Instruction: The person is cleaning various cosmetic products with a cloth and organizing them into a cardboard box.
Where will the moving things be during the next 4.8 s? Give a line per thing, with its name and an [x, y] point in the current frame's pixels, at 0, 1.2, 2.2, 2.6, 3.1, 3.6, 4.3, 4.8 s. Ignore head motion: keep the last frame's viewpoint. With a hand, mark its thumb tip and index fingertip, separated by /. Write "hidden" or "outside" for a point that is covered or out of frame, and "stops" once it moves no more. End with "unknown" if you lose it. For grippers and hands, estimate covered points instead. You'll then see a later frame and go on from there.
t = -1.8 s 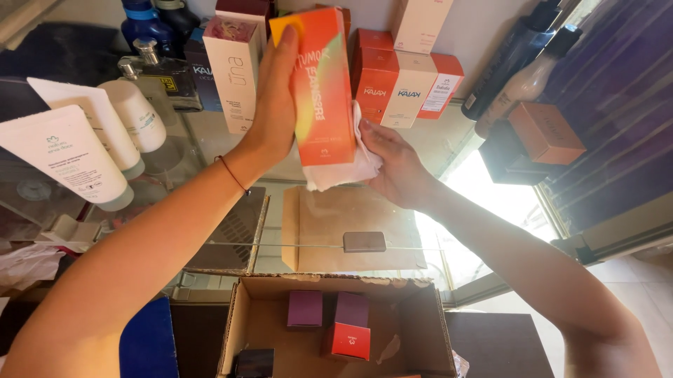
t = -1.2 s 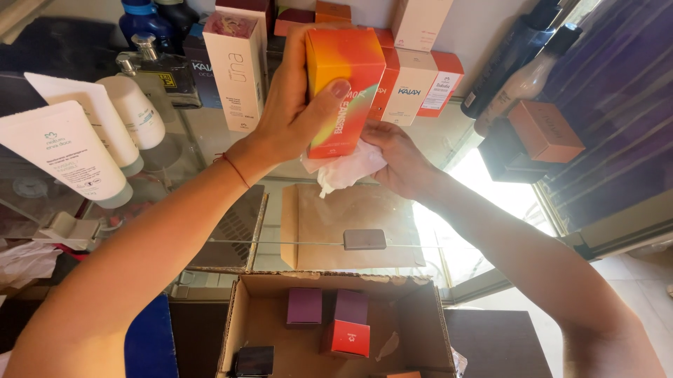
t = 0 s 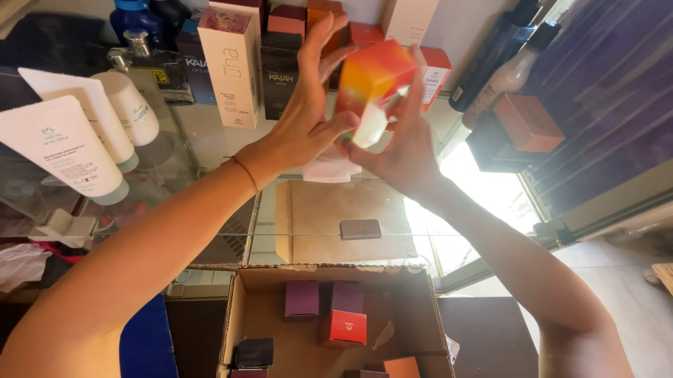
orange and yellow multicolored perfume box: [373, 89] [459, 79] [451, 68] [454, 65] [461, 65] stops
red and white perfume box: [345, 329] [345, 329] [345, 329] [345, 329] [345, 329] [347, 327] [369, 160] [339, 126]
left hand: [354, 121]/[329, 20] [360, 112]/[353, 42] [362, 115]/[357, 50] [365, 121]/[363, 57] [376, 177]/[383, 148] [358, 169]/[355, 141] [377, 210]/[374, 115] [338, 147]/[354, 93]
right hand: [344, 143]/[414, 59] [470, 93]/[477, 37] [459, 89]/[466, 23] [472, 73]/[468, 11] [350, 322]/[348, 283] [349, 333]/[344, 300] [384, 148]/[378, 133] [359, 117]/[350, 99]

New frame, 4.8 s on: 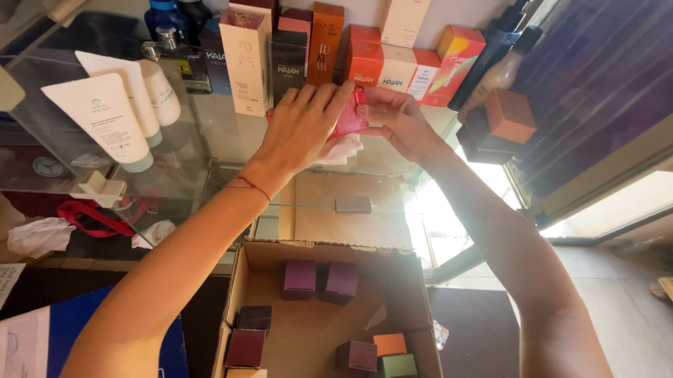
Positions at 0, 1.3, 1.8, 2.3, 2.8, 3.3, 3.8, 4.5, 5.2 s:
white cleaning cloth: [342, 150] [342, 150] [342, 150] [342, 150] [342, 150] [342, 150] [342, 150] [358, 180] [370, 172]
red and white perfume box: [339, 116] [331, 102] [331, 109] [302, 84] [281, 82] [241, 134] [223, 132] stops
glass perfume bottle with red cap: hidden hidden hidden [363, 99] [365, 106] [363, 119] [306, 96] [314, 96] [366, 86]
left hand: [338, 137]/[353, 86] [341, 123]/[334, 71] [342, 134]/[345, 82] [334, 95]/[350, 86] [294, 106]/[334, 71] [296, 145]/[283, 99] [322, 112]/[310, 91] [331, 109]/[321, 92] [376, 93]/[374, 72]
right hand: [357, 108]/[350, 93] [372, 98]/[369, 110] [362, 109]/[352, 89] [355, 116]/[351, 98] [364, 117]/[358, 100] [379, 100]/[373, 90] [333, 149]/[329, 120] [356, 237]/[352, 191] [361, 176]/[364, 156]

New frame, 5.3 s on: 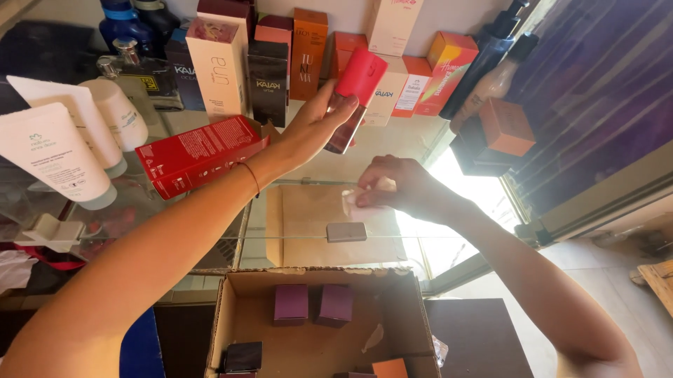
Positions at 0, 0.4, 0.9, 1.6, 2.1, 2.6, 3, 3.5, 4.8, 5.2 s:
white cleaning cloth: [363, 200] [363, 74] [356, 81] [358, 86] [379, 61] [326, 112] [343, 98] [358, 81] [333, 125] [351, 102]
glass perfume bottle with red cap: [352, 100] [348, 115] [349, 93] [348, 93] [343, 92] [338, 79] [345, 95] [342, 104] [340, 81] [344, 126]
left hand: [358, 103]/[358, 83] [346, 96]/[365, 104] [335, 75]/[361, 90] [335, 70]/[359, 97] [332, 72]/[362, 97] [324, 68]/[348, 87] [329, 75]/[358, 98] [339, 83]/[359, 85] [333, 70]/[347, 47] [331, 70]/[372, 98]
right hand: [358, 197]/[361, 188] [367, 91]/[383, 87] [375, 96]/[364, 85] [379, 90]/[368, 82] [383, 87]/[388, 60] [339, 124]/[323, 117] [375, 102]/[339, 92] [398, 96]/[360, 71] [353, 121]/[325, 120] [379, 101]/[345, 92]

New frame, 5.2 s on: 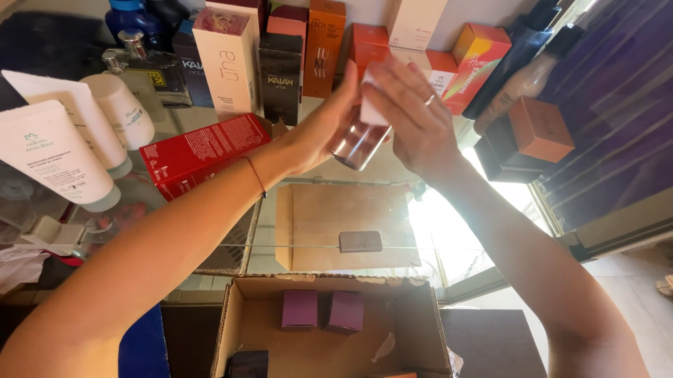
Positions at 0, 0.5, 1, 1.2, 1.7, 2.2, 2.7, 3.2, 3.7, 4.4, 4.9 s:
white cleaning cloth: [372, 101] [360, 103] [365, 131] [392, 126] [411, 67] [422, 80] [381, 168] stops
red and white perfume box: [205, 154] [205, 154] [205, 154] [205, 154] [205, 154] [205, 154] [205, 154] [205, 154] [257, 159] [289, 136] [336, 138]
glass perfume bottle with red cap: [363, 126] [354, 109] [349, 78] [346, 69] [370, 110] [364, 101] [365, 89] [395, 91] [382, 108] [379, 115] [363, 116]
left hand: [350, 65]/[394, 95] [345, 63]/[377, 88] [346, 46]/[377, 74] [337, 31]/[373, 54] [385, 101]/[396, 60] [377, 89]/[390, 51] [382, 93]/[374, 34] [326, 138]/[320, 79] [277, 183]/[288, 137] [311, 160]/[306, 109] [352, 169]/[348, 97]
right hand: [401, 99]/[364, 89] [387, 109]/[352, 98] [342, 152]/[323, 143] [357, 153]/[340, 147] [433, 91]/[420, 59] [425, 84]/[407, 61] [363, 130]/[395, 73] [378, 119]/[441, 45] [365, 138]/[433, 68] [363, 141]/[423, 87] [371, 133]/[376, 89]

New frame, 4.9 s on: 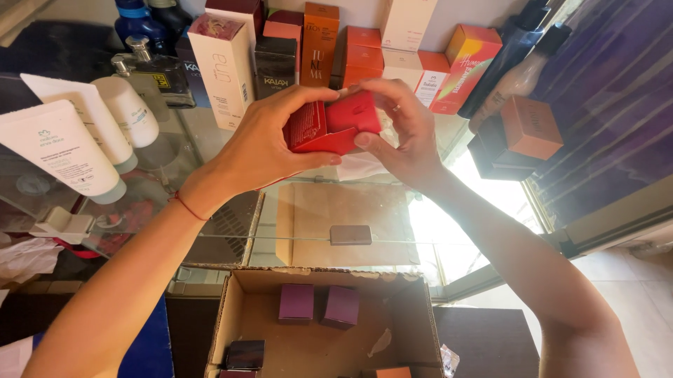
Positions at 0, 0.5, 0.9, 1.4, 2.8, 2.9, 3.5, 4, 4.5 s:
white cleaning cloth: [361, 166] [361, 166] [361, 166] [361, 166] [361, 82] [361, 83] [342, 88] [323, 139] [323, 140]
red and white perfume box: [313, 130] [331, 127] [329, 126] [317, 125] [328, 119] [329, 119] [316, 138] [305, 87] [303, 80]
left hand: [342, 164]/[338, 96] [377, 116]/[365, 98] [370, 125]/[355, 95] [354, 114]/[346, 67] [359, 129]/[352, 71] [360, 129]/[349, 72] [326, 95]/[332, 69] [303, 65]/[318, 56] [265, 42]/[336, 54]
right hand: [358, 130]/[363, 88] [380, 104]/[400, 76] [375, 137]/[368, 103] [346, 168]/[345, 86] [394, 105]/[360, 86] [394, 105]/[358, 91] [354, 127]/[322, 106] [318, 165]/[301, 159] [321, 172]/[299, 167]

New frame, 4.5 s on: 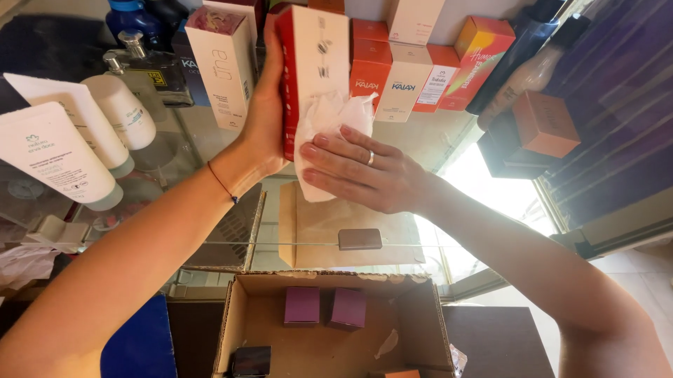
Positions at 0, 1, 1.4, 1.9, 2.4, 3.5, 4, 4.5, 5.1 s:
white cleaning cloth: [331, 142] [339, 131] [387, 87] [372, 116] [343, 176] [346, 170] stops
red and white perfume box: [314, 80] [307, 91] [322, 99] [327, 97] [350, 96] [351, 110] [472, 83] [465, 89] [475, 81]
left hand: [268, 37]/[342, 49] [280, 39]/[333, 72] [290, 43]/[337, 81] [296, 56]/[328, 53] [329, 81]/[337, 29] [341, 105]/[339, 48] [361, 115]/[359, 71] [358, 116]/[361, 79] [358, 117]/[360, 77]
right hand: [328, 174]/[306, 170] [348, 159]/[323, 147] [407, 103]/[408, 61] [364, 119]/[346, 99] [359, 140]/[341, 128] [338, 148]/[345, 101] [460, 110]/[522, 43] [461, 106]/[495, 62] [498, 79]/[501, 34]

